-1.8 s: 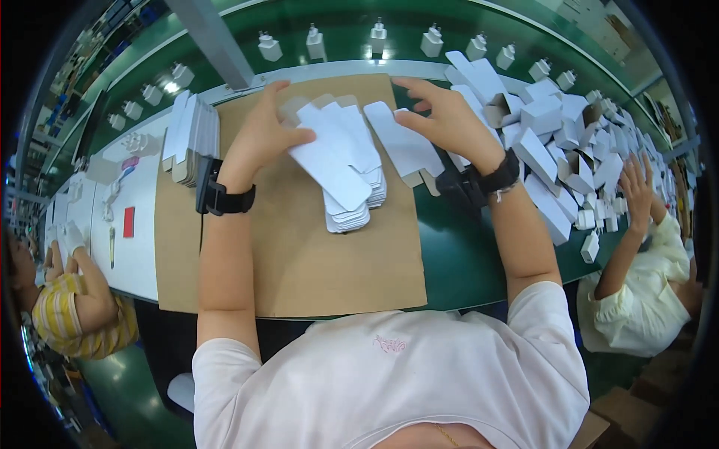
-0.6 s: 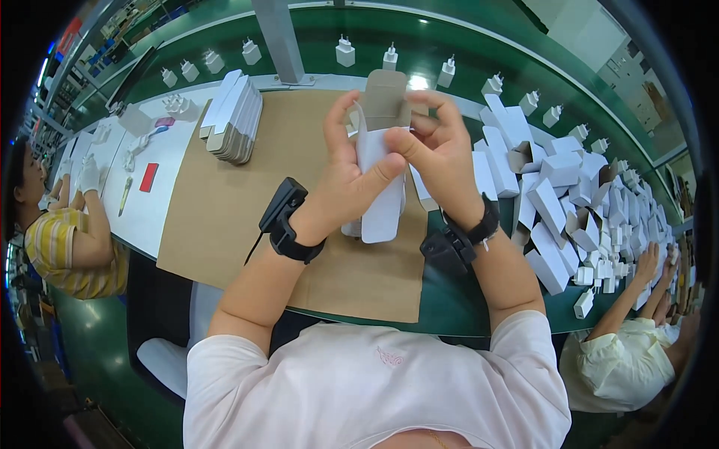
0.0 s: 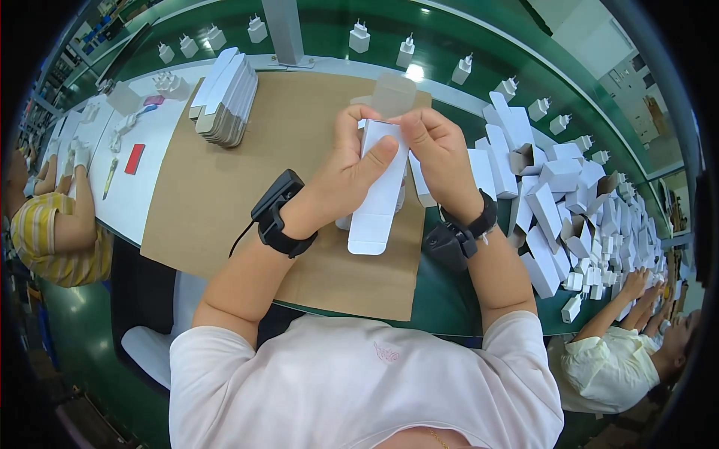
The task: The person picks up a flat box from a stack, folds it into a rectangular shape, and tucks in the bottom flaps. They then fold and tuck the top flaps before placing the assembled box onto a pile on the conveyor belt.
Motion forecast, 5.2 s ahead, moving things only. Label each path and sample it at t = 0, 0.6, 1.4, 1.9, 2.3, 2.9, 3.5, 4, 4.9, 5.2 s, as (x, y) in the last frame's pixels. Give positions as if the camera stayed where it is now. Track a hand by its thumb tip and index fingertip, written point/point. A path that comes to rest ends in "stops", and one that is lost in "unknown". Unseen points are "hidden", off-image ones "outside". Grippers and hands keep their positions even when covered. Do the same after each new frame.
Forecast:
white cardboard box: hidden hidden (363, 154) (385, 141) (368, 154) (370, 165) (377, 155) hidden hidden hidden
white cardboard box: hidden hidden hidden hidden (331, 119) (331, 119) (331, 119) (351, 125) (427, 136) (416, 150)
left hand: (389, 138)/(378, 118) (396, 166)/(368, 101) (359, 144)/(343, 129) (392, 154)/(376, 140) (387, 131)/(373, 93) (395, 150)/(370, 102) (377, 132)/(358, 97) (348, 123)/(352, 100) (448, 136)/(418, 70) (434, 119)/(417, 87)
right hand: (410, 116)/(388, 125) (410, 128)/(396, 112) (522, 129)/(524, 115) (387, 121)/(405, 114) (391, 119)/(394, 96) (414, 112)/(400, 101) (432, 120)/(428, 96) (577, 109)/(579, 97) (451, 100)/(464, 89) (450, 106)/(438, 112)

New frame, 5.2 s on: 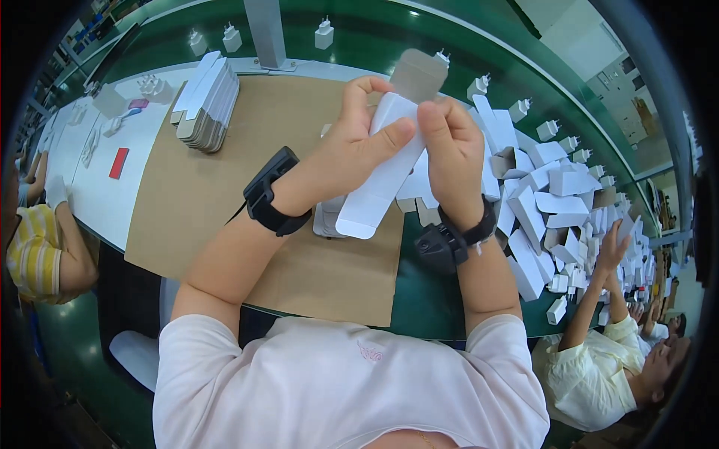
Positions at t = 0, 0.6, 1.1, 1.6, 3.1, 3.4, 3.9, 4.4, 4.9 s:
white cardboard box: (386, 157) (379, 156) (495, 131) hidden hidden hidden hidden hidden hidden
white cardboard box: (334, 175) (334, 175) (334, 175) (351, 159) (385, 151) (386, 171) (360, 176) (354, 175) hidden
left hand: (408, 123)/(394, 91) (411, 157)/(392, 86) (366, 112)/(342, 70) (350, 144)/(329, 122) (406, 167)/(377, 98) (397, 162)/(378, 110) (379, 168)/(356, 106) (372, 155)/(360, 112) (334, 148)/(317, 131)
right hand: (425, 110)/(414, 116) (430, 112)/(417, 94) (552, 115)/(553, 101) (443, 117)/(446, 101) (415, 130)/(429, 113) (426, 122)/(407, 121) (401, 130)/(390, 115) (399, 137)/(390, 123) (527, 111)/(531, 101)

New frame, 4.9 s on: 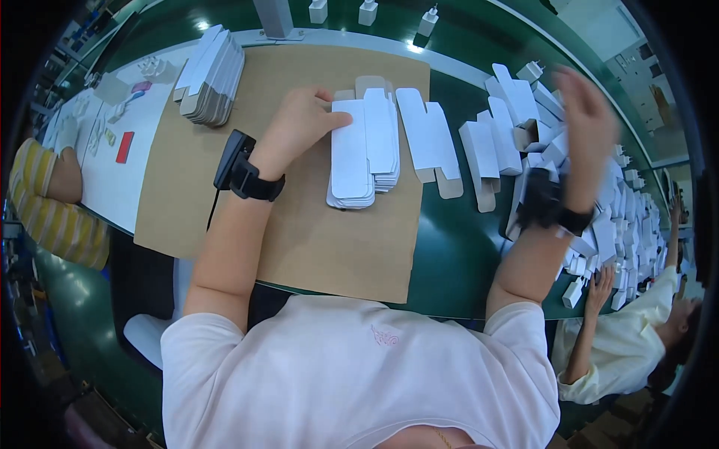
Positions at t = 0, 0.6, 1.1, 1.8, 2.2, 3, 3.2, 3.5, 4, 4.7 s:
white cardboard box: (362, 137) (364, 130) (359, 108) (378, 149) (365, 157) (362, 151) (358, 145) (370, 144) (330, 79) (603, 135)
left hand: (345, 117)/(326, 100) (352, 110)/(340, 104) (357, 117)/(343, 118) (384, 149)/(352, 67) (367, 128)/(366, 93) (388, 137)/(357, 75) (381, 120)/(361, 71) (361, 106)/(367, 76) (374, 127)/(331, 67) (335, 131)/(310, 121)
right hand: (549, 79)/(552, 70) (379, 131)/(380, 117) (371, 128)/(381, 71) (378, 136)/(412, 111) (376, 114)/(369, 110) (406, 112)/(381, 95) (393, 120)/(377, 88) (403, 123)/(391, 72) (381, 130)/(376, 88) (600, 134)/(619, 125)

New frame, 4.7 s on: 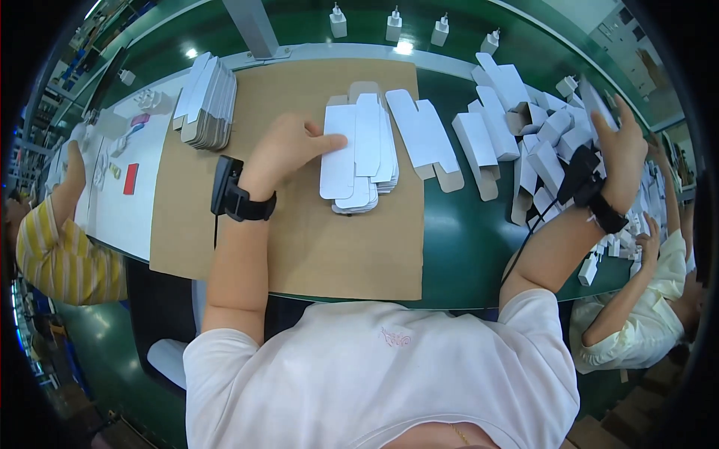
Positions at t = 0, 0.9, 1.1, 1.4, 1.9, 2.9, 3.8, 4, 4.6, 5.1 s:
white cardboard box: (349, 140) (372, 130) (372, 153) (365, 158) (363, 155) hidden hidden hidden hidden hidden
white cardboard box: hidden (307, 133) (307, 133) (307, 133) (307, 133) (360, 124) (363, 147) (367, 162) (360, 162) (491, 116)
left hand: (334, 139)/(309, 133) (383, 136)/(355, 87) (382, 142)/(367, 91) (369, 134)/(353, 87) (375, 149)/(356, 95) (356, 136)/(346, 133) (382, 141)/(343, 92) (375, 132)/(355, 102) (374, 148)/(350, 90) (360, 133)/(328, 96)
right hand: (593, 106)/(611, 94) (384, 94)/(399, 84) (397, 99)/(390, 107) (395, 104)/(380, 91) (400, 104)/(379, 90) (393, 118)/(391, 68) (375, 116)/(377, 85) (377, 128)/(366, 115) (392, 114)/(374, 97) (521, 74)/(515, 60)

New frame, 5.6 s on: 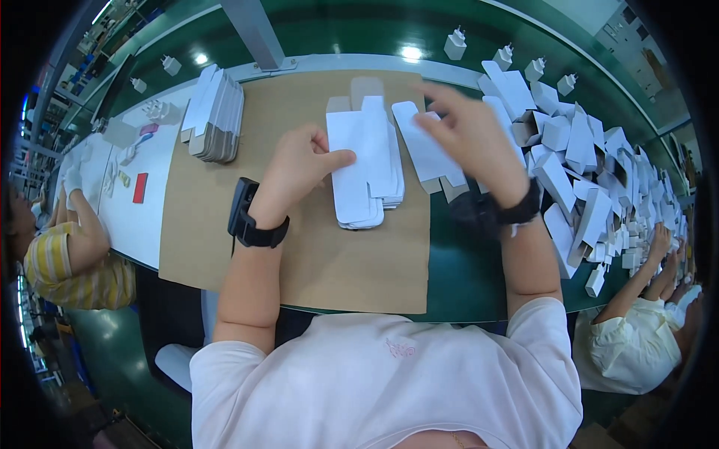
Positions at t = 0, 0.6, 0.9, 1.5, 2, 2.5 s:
white cardboard box: (358, 155) (383, 175) (360, 175) (383, 179) (362, 180) (363, 178)
left hand: (350, 159)/(328, 159) (399, 167)/(373, 135) (375, 149)/(349, 110) (385, 146)/(365, 109) (376, 167)/(358, 107) (374, 153)/(352, 110)
right hand: (425, 119)/(421, 86) (381, 147)/(403, 115) (387, 115)/(376, 120) (404, 134)/(410, 111) (397, 125)/(381, 116) (406, 131)/(392, 120)

